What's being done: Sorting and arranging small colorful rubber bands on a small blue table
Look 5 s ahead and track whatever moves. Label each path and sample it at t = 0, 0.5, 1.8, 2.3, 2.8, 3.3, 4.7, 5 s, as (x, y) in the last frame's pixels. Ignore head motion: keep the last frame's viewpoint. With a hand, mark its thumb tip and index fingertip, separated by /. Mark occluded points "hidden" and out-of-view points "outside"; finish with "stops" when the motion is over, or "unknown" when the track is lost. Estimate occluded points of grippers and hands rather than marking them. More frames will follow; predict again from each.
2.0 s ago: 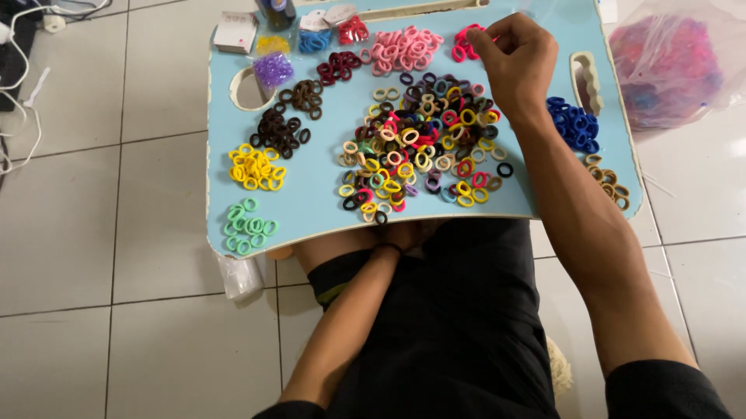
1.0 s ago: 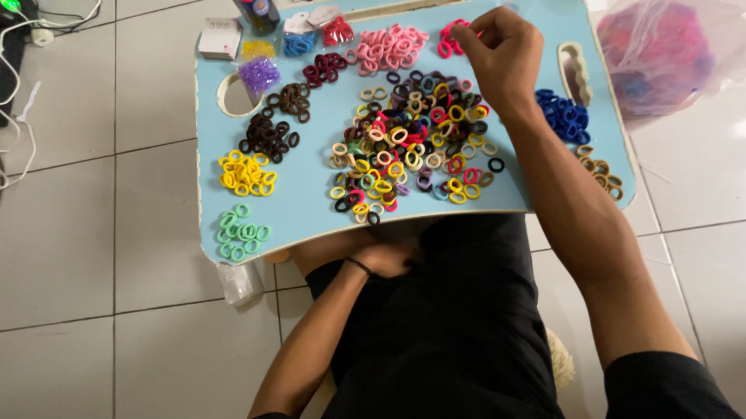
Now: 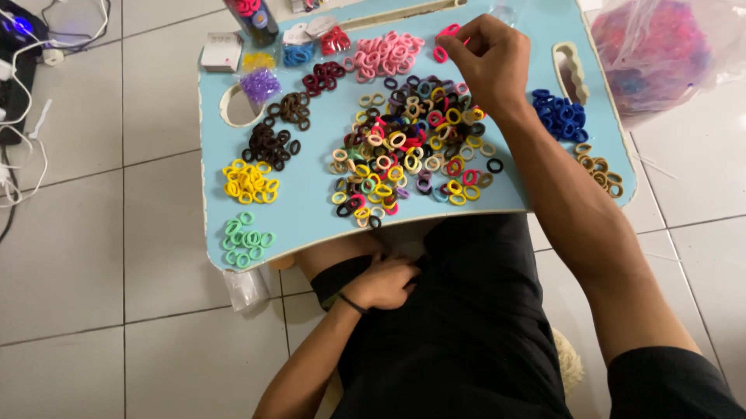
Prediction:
left hand: (414, 284)/(416, 281) (413, 277)/(413, 279) (417, 277)/(420, 277) (407, 271)/(407, 274) (401, 257)/(399, 257) (382, 204)/(385, 185) (428, 235)/(427, 206) (436, 279)/(430, 272)

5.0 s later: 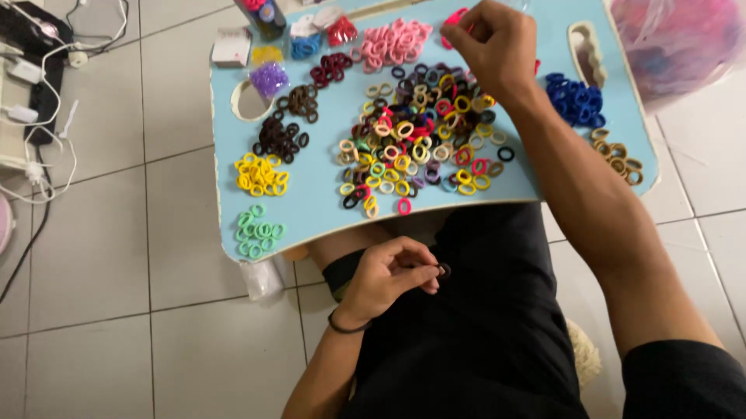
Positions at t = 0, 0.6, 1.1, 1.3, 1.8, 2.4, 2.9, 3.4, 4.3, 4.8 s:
dark brown hair band: (443, 271) (293, 154) (282, 120) hidden hidden hidden hidden hidden hidden hidden
dark brown hair band: hidden hidden hidden hidden (345, 189) (262, 140) (274, 130) hidden hidden hidden
dark brown hair band: hidden hidden hidden hidden hidden hidden hidden hidden (361, 158) (279, 135)
left hand: (436, 269)/(432, 262) (292, 159)/(287, 152) (278, 120)/(279, 121) (269, 124)/(272, 124) (355, 199)/(353, 185) (284, 140)/(283, 138) (273, 139)/(278, 127) (363, 176)/(356, 171) (359, 169)/(358, 159) (279, 133)/(281, 134)

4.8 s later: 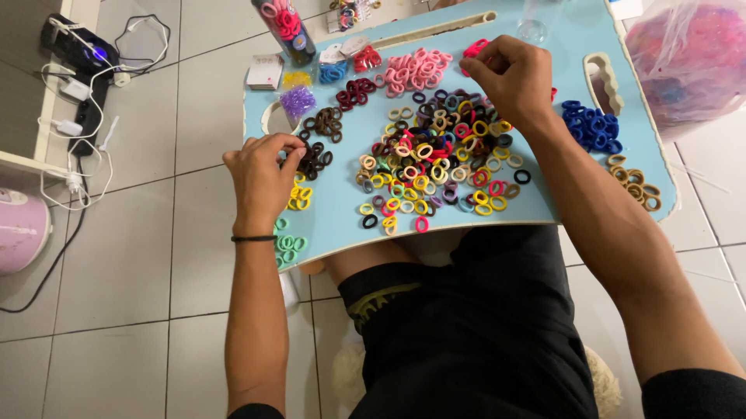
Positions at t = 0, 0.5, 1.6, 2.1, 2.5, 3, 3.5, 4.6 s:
black hair band: (369, 221) (369, 221) (529, 70) hidden hidden hidden hidden hidden
left hand: (302, 151)/(304, 152) (365, 212)/(359, 205) (522, 69)/(518, 69) (403, 26)/(405, 37) (340, 71)/(347, 89) (344, 74)/(343, 96) stops
right hand: (462, 60)/(479, 68) (461, 60)/(479, 67) (424, 116)/(443, 121) (455, 54)/(472, 79) (463, 44)/(468, 53) (382, 159)/(400, 161) (395, 157)/(400, 153) (397, 168)/(393, 163)

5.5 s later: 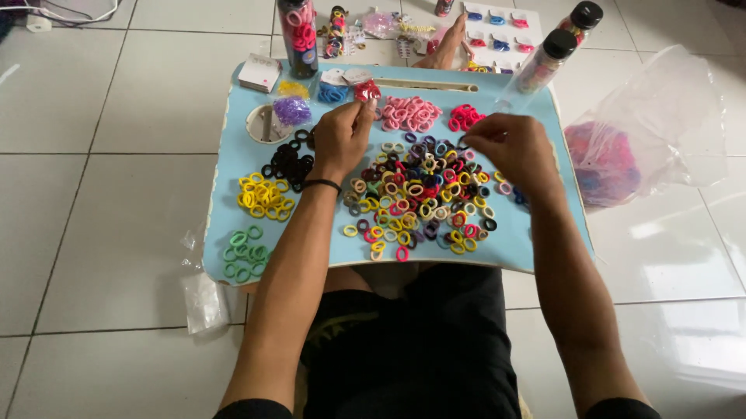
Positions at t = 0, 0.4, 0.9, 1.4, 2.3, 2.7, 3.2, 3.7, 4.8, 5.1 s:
black hair band: (464, 142) (481, 136) hidden hidden hidden hidden hidden hidden hidden hidden
black hair band: hidden hidden hidden hidden hidden hidden hidden (426, 186) (504, 136) hidden
right hand: (465, 146)/(466, 138) (497, 124)/(500, 117) (370, 199)/(367, 190) (380, 195)/(381, 191) (506, 137)/(507, 132) (518, 141)/(517, 134) (495, 160)/(487, 146) (433, 187)/(430, 179) (507, 135)/(509, 126) (524, 131)/(519, 124)

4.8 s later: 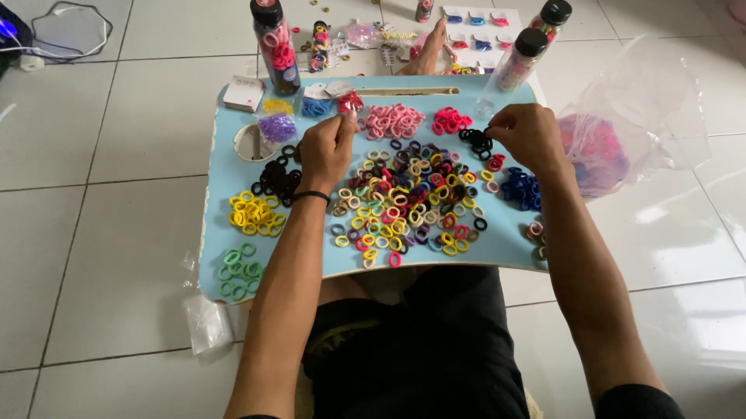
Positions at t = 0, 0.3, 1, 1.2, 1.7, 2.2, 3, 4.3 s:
yellow hair band: (487, 175) (487, 175) (487, 175) (487, 175) (467, 178) (442, 183) hidden hidden
left hand: (354, 117)/(357, 134) (353, 116)/(357, 134) (354, 116)/(358, 135) (354, 116)/(358, 134) (354, 115)/(358, 133) (353, 116)/(358, 134) (353, 115)/(357, 133) (384, 148)/(384, 146)
right hand: (489, 132)/(490, 124) (506, 127)/(500, 120) (511, 168)/(506, 157) (505, 174)/(501, 165) (478, 192)/(490, 188) (423, 192)/(430, 187) (405, 197)/(411, 190) (431, 128)/(429, 124)

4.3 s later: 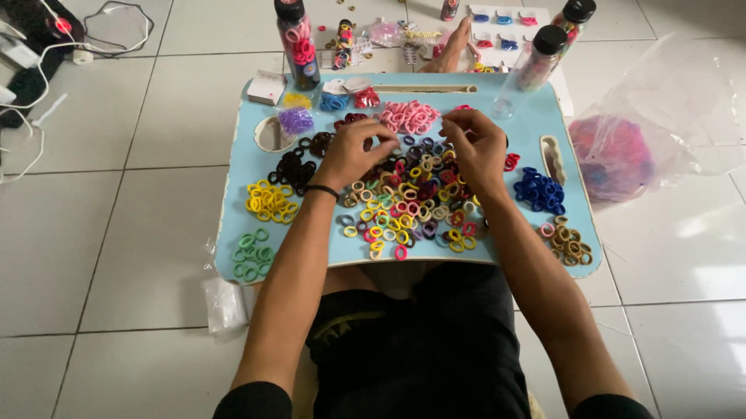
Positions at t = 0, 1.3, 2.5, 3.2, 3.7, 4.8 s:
black hair band: hidden hidden hidden (419, 157) (485, 116) hidden
left hand: (396, 140)/(396, 138) (404, 160)/(398, 157) (406, 140)/(406, 134) (396, 140)/(396, 139) (388, 162)/(380, 161) (390, 155)/(386, 156)
right hand: (443, 122)/(442, 118) (447, 126)/(446, 121) (436, 138)/(438, 129) (418, 154)/(421, 148) (485, 113)/(488, 108) (451, 164)/(459, 163)

